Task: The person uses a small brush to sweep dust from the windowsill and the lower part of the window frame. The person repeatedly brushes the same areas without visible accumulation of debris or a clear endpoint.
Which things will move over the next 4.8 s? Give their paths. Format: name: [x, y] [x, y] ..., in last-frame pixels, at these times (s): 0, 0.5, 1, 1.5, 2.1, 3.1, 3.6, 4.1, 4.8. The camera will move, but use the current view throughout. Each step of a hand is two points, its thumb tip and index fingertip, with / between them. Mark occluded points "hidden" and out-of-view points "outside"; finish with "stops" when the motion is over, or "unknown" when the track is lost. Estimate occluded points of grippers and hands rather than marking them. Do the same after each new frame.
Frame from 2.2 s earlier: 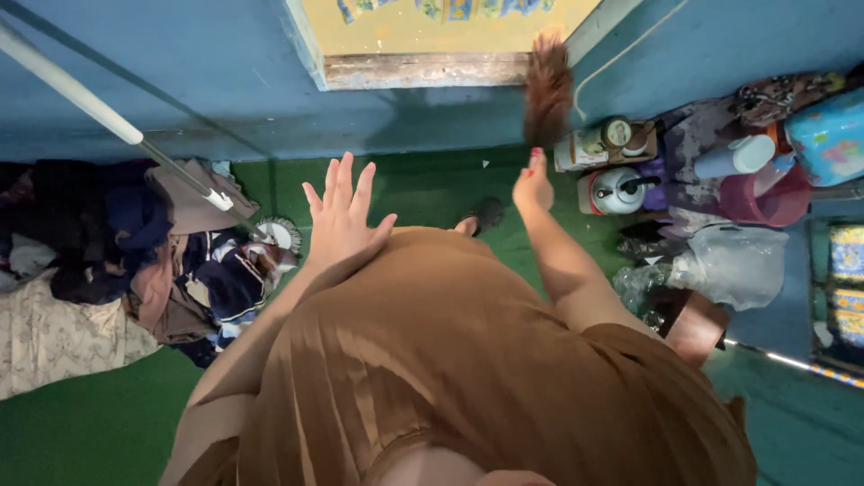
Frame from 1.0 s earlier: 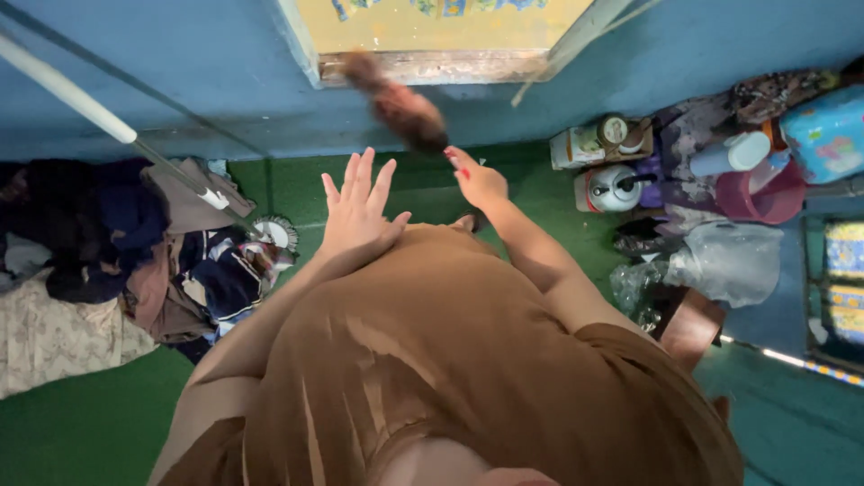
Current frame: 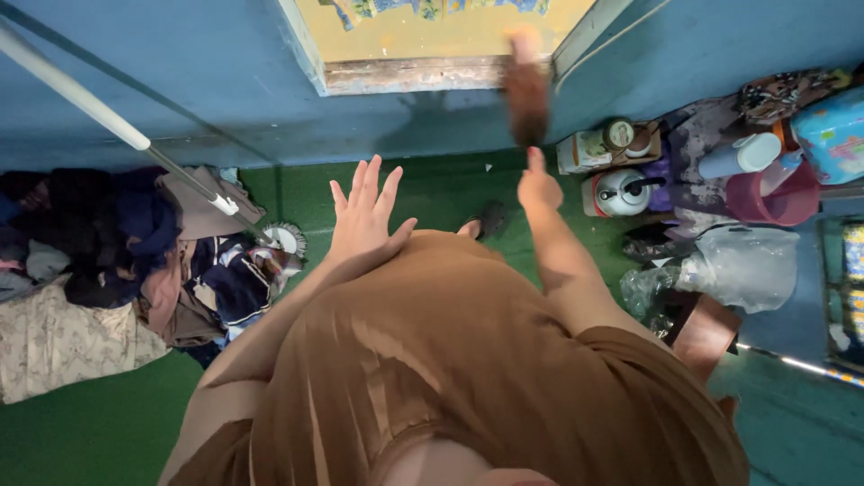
feather duster with red handle: [527, 99] [386, 102] [399, 94] [461, 65] [561, 87] [472, 96] [501, 95] [482, 72] [506, 79]
left hand: [412, 221]/[400, 168] [416, 226]/[404, 173] [409, 224]/[390, 172] [411, 233]/[398, 176] [464, 224]/[457, 169] [449, 232]/[427, 185] [353, 201]/[319, 167] [318, 177]/[277, 142] [320, 173]/[276, 141]
right hand: [526, 171]/[531, 148] [444, 169]/[437, 146] [449, 146]/[439, 121] [477, 145]/[477, 119] [558, 144]/[563, 127] [496, 153]/[496, 132] [508, 153]/[510, 132] [494, 131]/[496, 110] [513, 140]/[516, 119]

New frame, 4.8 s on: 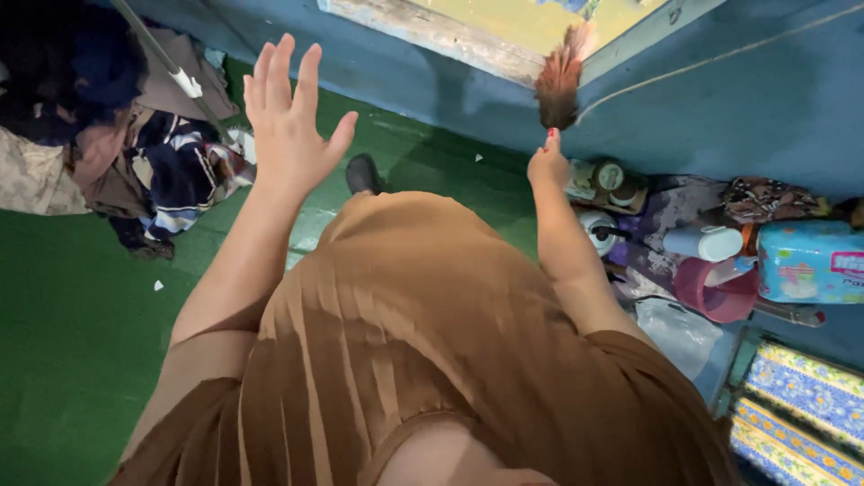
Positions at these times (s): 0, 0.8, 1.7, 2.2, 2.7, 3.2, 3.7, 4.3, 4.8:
feather duster with red handle: [559, 86] [562, 91] [521, 79] [562, 79] [518, 68] [470, 59] [474, 64] [558, 63] [509, 82]
left hand: [350, 109]/[318, 52] [331, 169]/[338, 118] [334, 99]/[290, 30] [311, 108]/[255, 39] [369, 92]/[332, 17] [390, 102]/[364, 28] [345, 125]/[304, 57] [343, 115]/[296, 41] [337, 110]/[298, 39]
right hand: [540, 150]/[550, 130] [554, 164]/[566, 142] [502, 148]/[513, 135] [541, 144]/[554, 133] [526, 145]/[531, 124] [499, 136]/[502, 116] [503, 138]/[510, 117] [528, 119]/[538, 101] [518, 144]/[527, 127]

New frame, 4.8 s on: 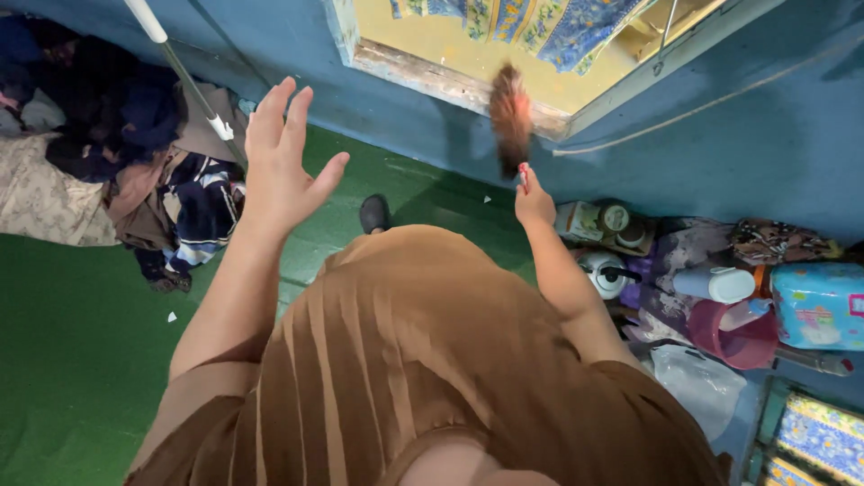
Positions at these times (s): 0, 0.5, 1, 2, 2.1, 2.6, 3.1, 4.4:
feather duster with red handle: [510, 126] [504, 114] [477, 114] [429, 99] [410, 103] [444, 80] [494, 75] [455, 106]
left hand: [343, 151]/[310, 92] [339, 160]/[305, 106] [336, 173]/[300, 119] [325, 173]/[281, 118] [321, 174]/[274, 120] [289, 185]/[236, 136] [279, 169]/[226, 122] [374, 196]/[354, 138]
right hand: [520, 182]/[529, 166] [513, 191]/[526, 174] [491, 180]/[494, 176] [456, 169]/[455, 143] [452, 166]/[449, 141] [455, 154]/[459, 131] [497, 162]/[502, 135] [484, 180]/[486, 154]

